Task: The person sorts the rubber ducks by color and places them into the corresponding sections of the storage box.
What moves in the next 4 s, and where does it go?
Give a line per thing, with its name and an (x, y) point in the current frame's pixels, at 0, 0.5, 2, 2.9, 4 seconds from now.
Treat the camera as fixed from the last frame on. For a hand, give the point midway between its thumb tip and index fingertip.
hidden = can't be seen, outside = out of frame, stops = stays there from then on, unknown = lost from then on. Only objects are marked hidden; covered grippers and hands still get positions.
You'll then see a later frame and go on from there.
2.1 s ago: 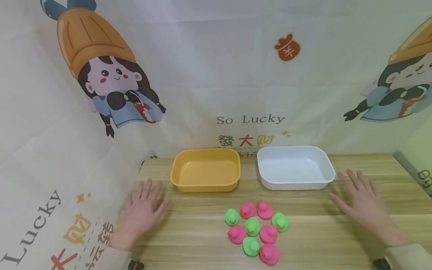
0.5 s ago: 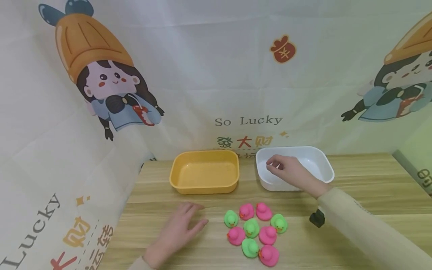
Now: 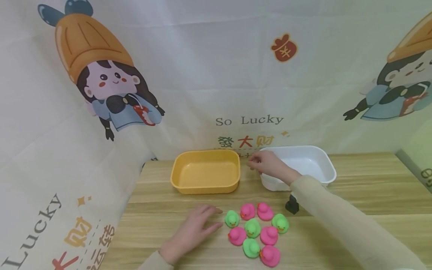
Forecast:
pink rubber duck: (237, 235) (237, 235) (223, 221) (204, 185) (197, 165)
left hand: (216, 212) (227, 222) (216, 214) (198, 181) (192, 161)
right hand: (241, 162) (234, 164) stops

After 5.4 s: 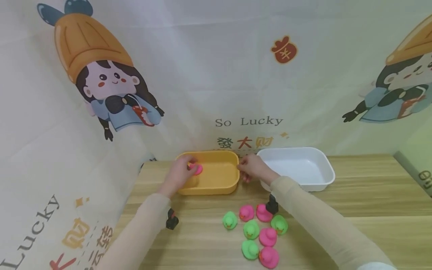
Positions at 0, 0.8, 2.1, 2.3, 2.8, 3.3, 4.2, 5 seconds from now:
pink rubber duck: (246, 213) (246, 213) (246, 213) (247, 212) (247, 212) (245, 211) (237, 201) (228, 187)
left hand: (195, 162) (224, 203) (240, 207) (240, 207) (240, 206) (238, 205) (231, 196) (221, 183)

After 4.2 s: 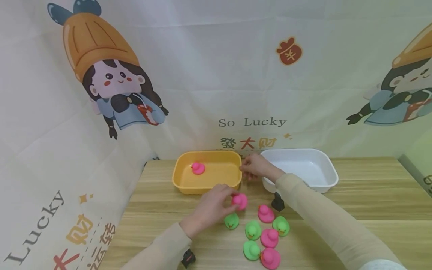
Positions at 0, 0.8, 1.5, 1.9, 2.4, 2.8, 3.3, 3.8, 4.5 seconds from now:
pink rubber duck: (240, 201) (230, 187) (214, 171) (209, 166) (211, 161) (214, 167) stops
left hand: (233, 196) (224, 183) (209, 167) (204, 162) (207, 159) (210, 163) (207, 164) (205, 162) (221, 181)

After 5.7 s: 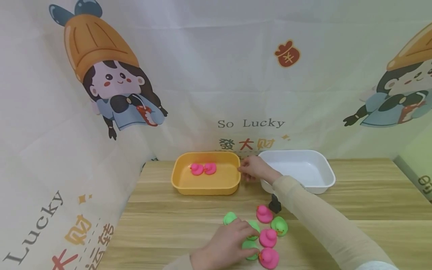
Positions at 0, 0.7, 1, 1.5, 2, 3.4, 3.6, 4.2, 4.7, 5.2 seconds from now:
pink rubber duck: (269, 258) (269, 258) (269, 258) (270, 259) (272, 258) (235, 208) (228, 199) (204, 177) (194, 171) (195, 177)
left hand: (251, 236) (260, 246) (261, 247) (261, 249) (262, 248) (228, 202) (220, 193) (199, 173) (190, 167) (192, 171)

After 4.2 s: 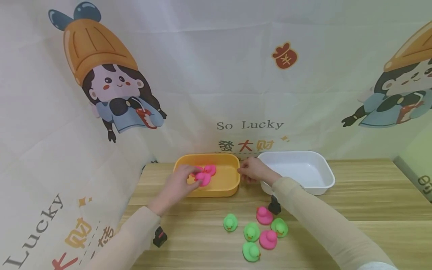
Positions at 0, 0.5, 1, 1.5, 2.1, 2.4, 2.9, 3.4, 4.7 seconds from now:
pink rubber duck: (203, 178) (194, 173) (195, 179) stops
left hand: (199, 175) (190, 169) (192, 173) (190, 175) (189, 175) (194, 174) (216, 197) (243, 223) (263, 230)

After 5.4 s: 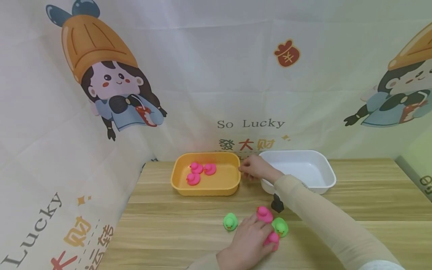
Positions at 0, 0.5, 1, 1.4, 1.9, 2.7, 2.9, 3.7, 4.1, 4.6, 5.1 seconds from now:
pink rubber duck: (272, 241) (266, 231) (244, 205) (224, 185) (207, 175) (205, 178) stops
left hand: (266, 230) (261, 222) (240, 199) (221, 180) (205, 170) (204, 173) (204, 173) (205, 173) (207, 175) (228, 194) (243, 204)

